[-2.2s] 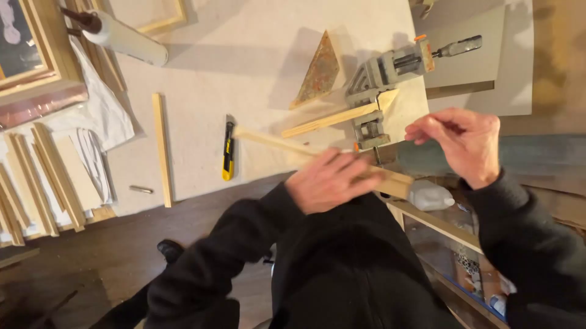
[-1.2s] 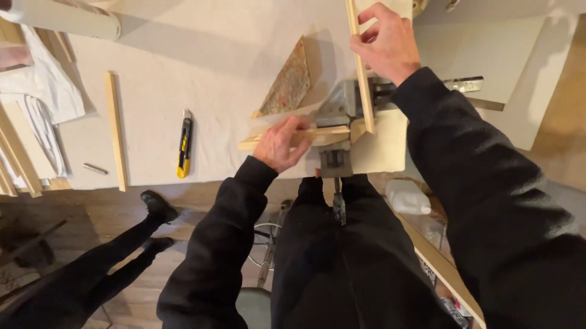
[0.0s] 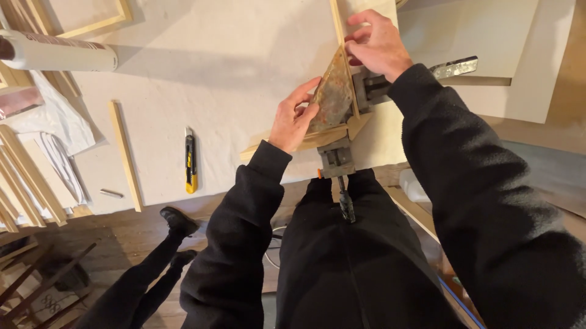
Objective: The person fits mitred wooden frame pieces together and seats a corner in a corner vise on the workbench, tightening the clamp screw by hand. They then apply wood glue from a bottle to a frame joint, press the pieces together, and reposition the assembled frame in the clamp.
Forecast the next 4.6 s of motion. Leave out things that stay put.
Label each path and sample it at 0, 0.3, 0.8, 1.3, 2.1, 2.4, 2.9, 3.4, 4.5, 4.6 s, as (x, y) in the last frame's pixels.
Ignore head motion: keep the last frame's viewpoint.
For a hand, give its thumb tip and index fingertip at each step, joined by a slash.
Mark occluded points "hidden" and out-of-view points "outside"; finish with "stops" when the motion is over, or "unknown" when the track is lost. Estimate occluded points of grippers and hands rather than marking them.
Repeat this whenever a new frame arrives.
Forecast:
long mitred wooden strip: (343, 48) (344, 48) (344, 53) (311, 56) stops
short mitred wooden strip: (302, 143) (302, 143) (302, 143) (302, 143) (299, 139) (299, 137) (288, 137) (293, 132) stops
rusty triangular plate: (335, 93) (333, 94) (334, 94) (331, 107) (323, 108) (320, 105) (316, 95) stops
black vise screw handle: (347, 206) (347, 206) (347, 206) (347, 206) (347, 206) (347, 206) (347, 206) (332, 204) stops
left hand: (316, 106)/(320, 78) (315, 106)/(317, 79) (315, 104)/(318, 78) (302, 130)/(290, 100) (271, 155)/(280, 132) (281, 152)/(290, 140) (307, 148)/(318, 130) (307, 145)/(311, 132) stops
right hand: (349, 46)/(351, 22) (347, 47)/(349, 21) (349, 43)/(347, 20) (334, 114)/(322, 87) (326, 123)/(316, 102) (324, 119)/(315, 97) (319, 118)/(313, 96) (322, 211)/(339, 195) (341, 204)/(325, 206) (337, 203)/(321, 204)

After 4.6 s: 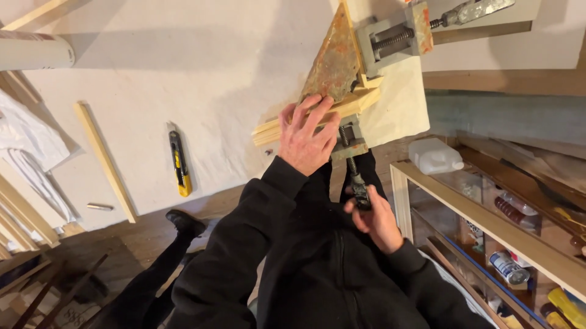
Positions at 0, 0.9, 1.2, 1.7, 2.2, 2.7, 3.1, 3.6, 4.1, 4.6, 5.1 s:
long mitred wooden strip: (351, 23) (351, 23) (351, 23) outside outside stops
short mitred wooden strip: (311, 117) (329, 118) (341, 119) (335, 122) (336, 119) (333, 119) (334, 120) (337, 117) (336, 118) (331, 120) (376, 109)
rusty triangular plate: (335, 64) (358, 67) (358, 67) (363, 58) (362, 54) (363, 56) (363, 56) (367, 52) (367, 51) (360, 52) (360, 51)
black vise screw handle: (361, 193) (380, 190) stops
shiny black vise screw handle: (481, 8) (481, 8) (481, 8) (495, 8) (509, 7) (524, 7) outside (531, 10) outside (550, 1) outside
left hand: (332, 129)/(336, 117) (341, 126)/(344, 116) (364, 133)/(338, 134) (386, 122)/(397, 83) (384, 116)/(395, 82) (386, 116)/(395, 83) (387, 119)/(395, 86) (387, 117)/(398, 82) (382, 115)/(395, 84) (380, 118)/(389, 86) (369, 113)/(377, 82)
right hand: (368, 189)/(350, 192) (426, 149)/(413, 148) (404, 5)/outside outside (405, 2)/outside (505, 12)/(498, 6) (520, 25)/(518, 4) (509, 11)/(499, 46) (509, 3)/(494, 7) (472, 21)/(483, 15) (419, 152)/(407, 156)

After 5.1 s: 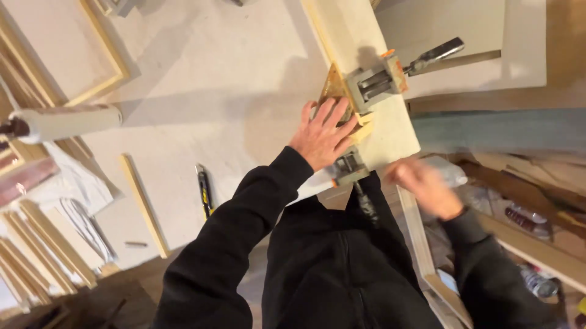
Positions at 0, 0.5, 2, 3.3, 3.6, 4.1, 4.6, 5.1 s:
short mitred wooden strip: (355, 136) (342, 128) (293, 152) (290, 152) (289, 149) (290, 147) (289, 148) (283, 149)
rusty triangular plate: (335, 91) (317, 87) (305, 107) stops
left hand: (350, 140)/(353, 115) (332, 135)/(338, 111) (269, 152)/(277, 142) (262, 152)/(271, 138) stops
right hand: (399, 169)/(391, 173) (339, 198)/(358, 184) (311, 164)/(328, 135) (334, 130)/(347, 130) (332, 125)/(342, 127) (335, 122)/(344, 124) (349, 133)/(344, 127) (357, 192)/(362, 195)

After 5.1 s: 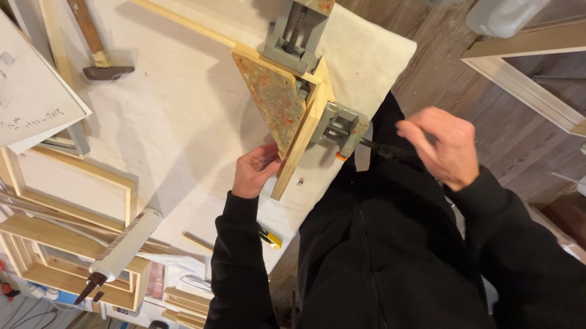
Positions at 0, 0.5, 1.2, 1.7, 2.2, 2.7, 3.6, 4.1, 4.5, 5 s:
short mitred wooden strip: (299, 143) (297, 142) (297, 141) (299, 142) (298, 142) (295, 143) (295, 142) (338, 126) stops
black vise screw handle: (398, 154) (401, 156) hidden hidden (403, 151) (396, 152) (392, 151) (388, 153) (395, 152) (418, 146)
left hand: (280, 162)/(279, 143) (279, 162)/(279, 142) (279, 160)/(278, 141) (279, 161)/(279, 142) (279, 162)/(279, 143) (278, 163)/(276, 145) (277, 161)/(275, 144) (315, 112)/(300, 85) (322, 59)/(308, 8) (479, 155)/(414, 82)
right hand: (397, 131)/(406, 130) (388, 164)/(390, 143) (316, 85)/(334, 68) (318, 86)/(335, 69) (405, 144)/(407, 129) (398, 144)/(389, 147) (382, 156)/(389, 147) (379, 155)/(390, 153) (387, 156)/(398, 151) outside/(427, 162)

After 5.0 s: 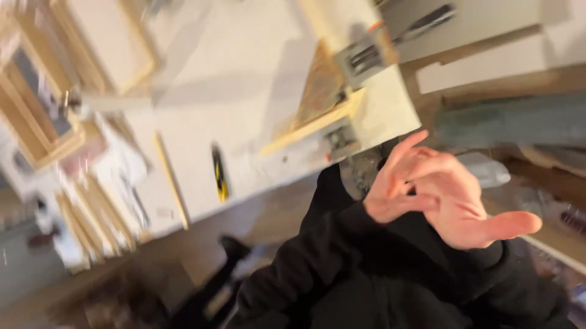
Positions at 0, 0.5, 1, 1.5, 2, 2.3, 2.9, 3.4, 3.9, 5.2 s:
black vise screw handle: (386, 196) (404, 204) (404, 204) (404, 204) (404, 204) (404, 204) (404, 204) (404, 204) hidden hidden
small metal frame fasteners: (284, 159) (284, 159) (284, 159) (323, 166) (345, 210) (344, 227) (348, 230) (354, 233) (359, 235) (336, 159)
left hand: (432, 211)/(424, 140) (374, 171)/(364, 153) (387, 251)/(361, 207) (331, 175)/(319, 165) (349, 209)/(346, 201) (347, 230)/(341, 210) (345, 234)/(344, 215) (348, 236)/(346, 219) (347, 242)/(350, 228) (416, 110)/(411, 103)
right hand: (552, 229)/(404, 181) (502, 267)/(415, 174) (419, 211)/(361, 172) (412, 197)/(416, 208) (351, 220)/(338, 210) (355, 234)/(343, 227) (354, 238)/(344, 232) (357, 243)/(347, 236) (364, 244)/(359, 240) (431, 91)/(424, 90)

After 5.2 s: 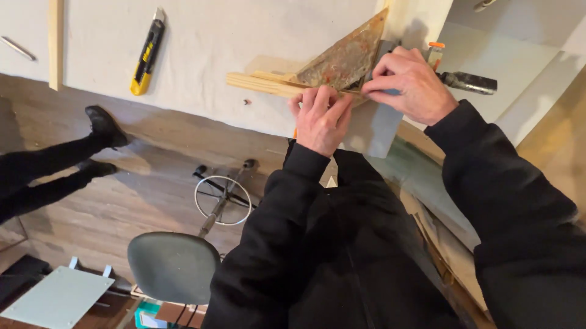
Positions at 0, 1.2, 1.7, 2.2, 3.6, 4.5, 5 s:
wooden-handled hammer: hidden hidden outside (419, 145) (406, 143) (393, 142) (419, 140)
left hand: (348, 106)/(349, 97) (360, 99)/(361, 94) (359, 101)/(359, 95) (362, 102)/(361, 99) (358, 101)/(357, 99) (361, 104)/(359, 53) (361, 100)/(359, 51)

